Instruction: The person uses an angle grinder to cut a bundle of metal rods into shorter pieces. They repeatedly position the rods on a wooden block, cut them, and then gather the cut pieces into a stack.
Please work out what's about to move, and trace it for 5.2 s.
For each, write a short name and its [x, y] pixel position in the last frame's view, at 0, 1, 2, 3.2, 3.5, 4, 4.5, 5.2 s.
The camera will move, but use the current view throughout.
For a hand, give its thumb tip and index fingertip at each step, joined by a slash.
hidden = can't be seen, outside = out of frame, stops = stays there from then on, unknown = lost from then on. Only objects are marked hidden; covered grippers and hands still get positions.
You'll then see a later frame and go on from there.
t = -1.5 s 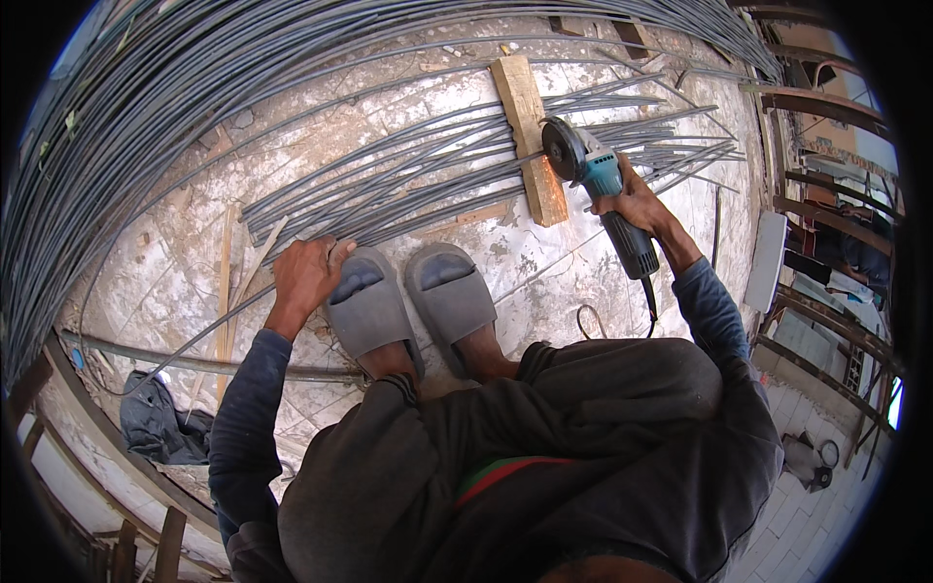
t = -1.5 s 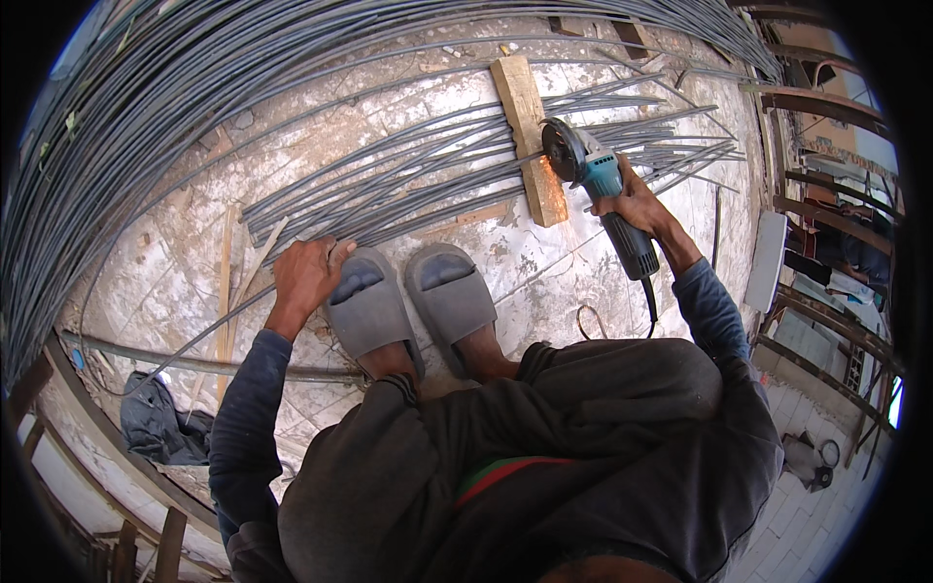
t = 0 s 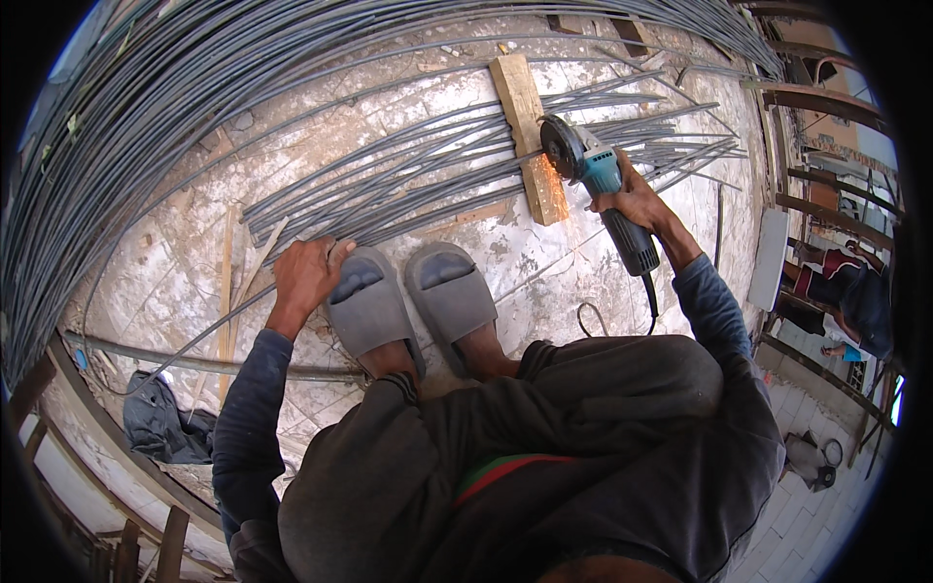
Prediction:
teal angle grinder: [602, 182] [618, 171] [605, 266] [601, 279] [598, 280] [602, 276] stops
long U-bent metal rod: [245, 303] [247, 303] [238, 308] [232, 311] [217, 319] [225, 317] [208, 290] [271, 102]
short straight metal rod: hidden hidden hidden hidden hidden hidden [628, 140] [656, 23]
left hand: [351, 243]/[329, 257] [351, 243]/[329, 258] [336, 243]/[317, 255] [329, 246]/[304, 265] [309, 259]/[283, 289] [341, 239]/[316, 261] [311, 233]/[271, 253] [194, 178]/[161, 241]
right hand: [599, 205]/[608, 146] [609, 186]/[627, 162] [613, 262]/[591, 252] [591, 275]/[579, 302] [588, 278]/[577, 303] [584, 284]/[585, 321] [615, 153]/[627, 129] [652, 23]/[666, 39]

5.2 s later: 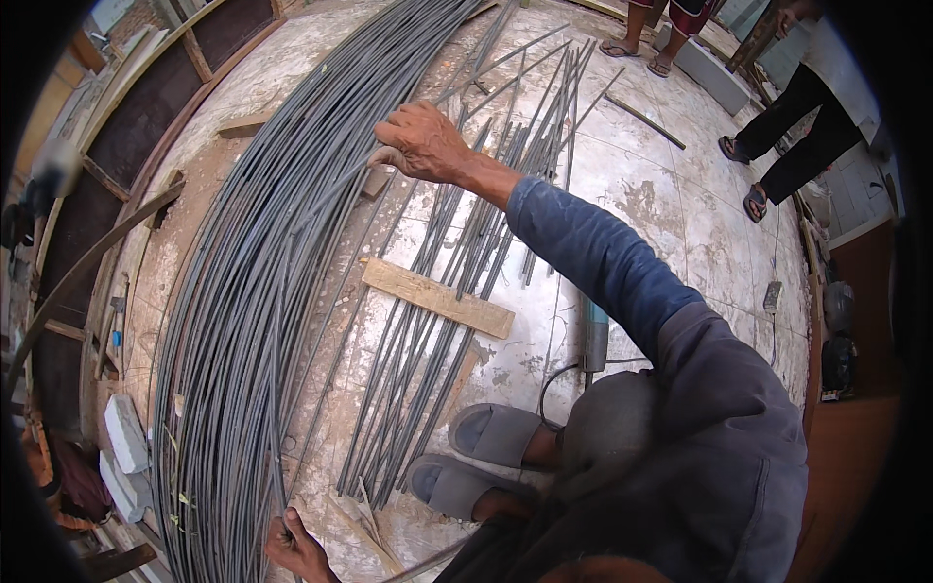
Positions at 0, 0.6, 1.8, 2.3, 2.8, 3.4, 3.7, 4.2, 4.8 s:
long U-bent metal rod: [277, 474] [311, 484] [397, 537] [419, 513] [432, 499] [408, 491] [398, 543] stops
short straight metal rod: [376, 157] [384, 213] hidden hidden [496, 190] [473, 245] [450, 367] [465, 354] [453, 390]
left hand: [285, 504]/[295, 537] [321, 529]/[333, 556] [403, 441]/[400, 440] [414, 512]/[396, 509] [433, 516]/[426, 512] [404, 496]/[405, 493] [306, 466]/[309, 460] [442, 444]/[432, 422] [440, 532]/[433, 523]
right hand: [371, 168]/[398, 147] [377, 216]/[414, 204] [420, 336]/[406, 319] [440, 398]/[437, 371] [476, 217]/[473, 210] [470, 266]/[461, 258] [449, 409]/[425, 399] [477, 324]/[471, 343] [438, 404]/[443, 417]

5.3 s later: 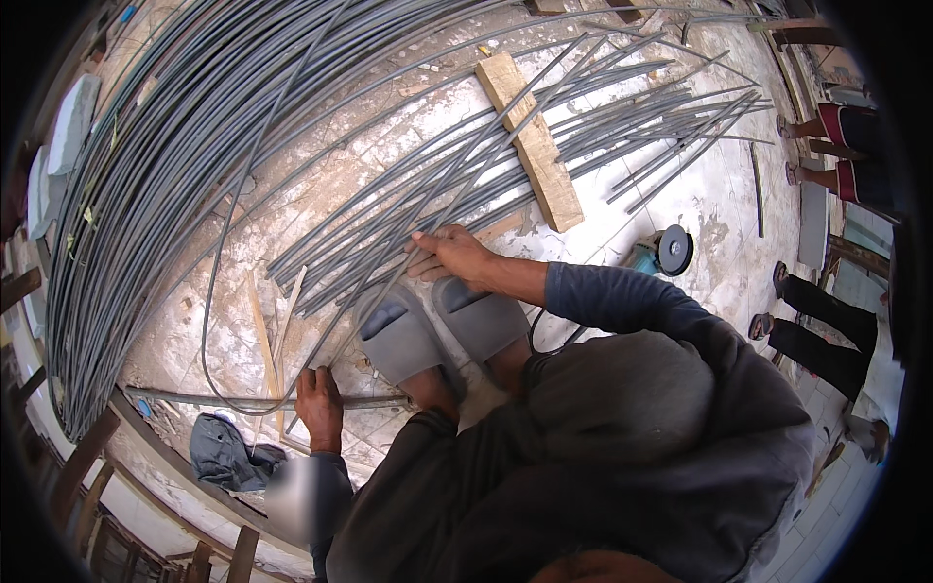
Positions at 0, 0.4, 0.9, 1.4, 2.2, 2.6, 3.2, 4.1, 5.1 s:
long U-bent metal rod: [299, 377] [294, 389] [271, 412] [309, 358] [282, 406] [286, 405] [310, 383] [310, 383] [306, 371]
short straight metal rod: [436, 223] [427, 223] [396, 243] [424, 197] [398, 241] [399, 250] [492, 179] [564, 159] hidden
left hand: [327, 375]/[326, 375] [322, 388]/[321, 392] [312, 382]/[305, 373] [306, 373]/[301, 359] [332, 348]/[317, 353] [338, 346]/[321, 354] [302, 354]/[284, 333] [511, 244]/[518, 207] [233, 261]/[226, 252]
right hand: [413, 235]/[412, 253] [418, 226]/[413, 241] [423, 198]/[421, 214] [409, 199]/[412, 216] [437, 182]/[435, 199] [440, 182]/[438, 195] [481, 176]/[474, 195] [531, 174]/[525, 178] [558, 102]/[557, 88]

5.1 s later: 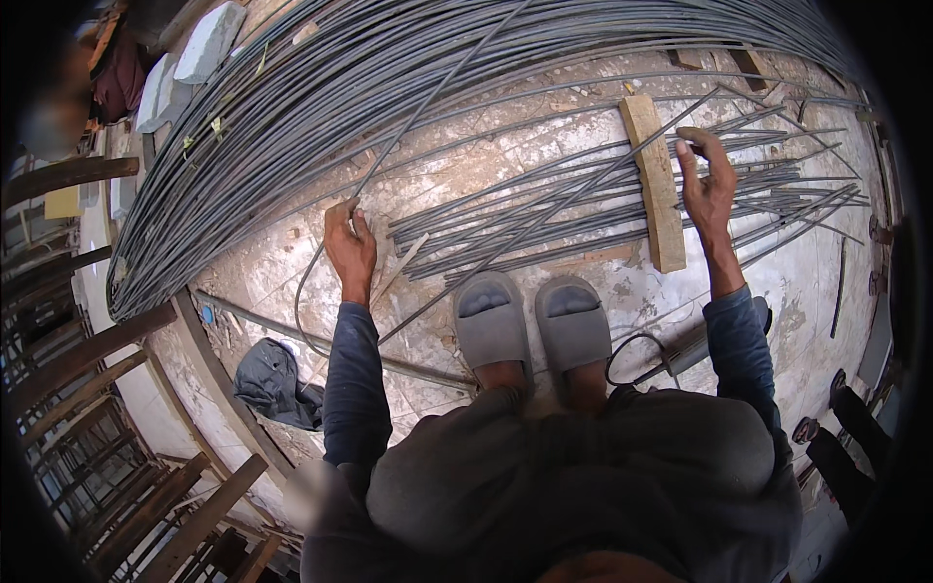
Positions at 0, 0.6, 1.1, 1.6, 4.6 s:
long U-bent metal rod: [394, 331] [383, 347] [370, 346] [357, 277] hidden
left hand: [358, 211]/[353, 201] [351, 211]/[340, 230] [350, 202]/[343, 215] [142, 181]/[161, 162] unknown
right hand: [683, 150]/[684, 137] [574, 189]/[590, 176] [629, 153]/[610, 163] [854, 112]/[815, 104] unknown

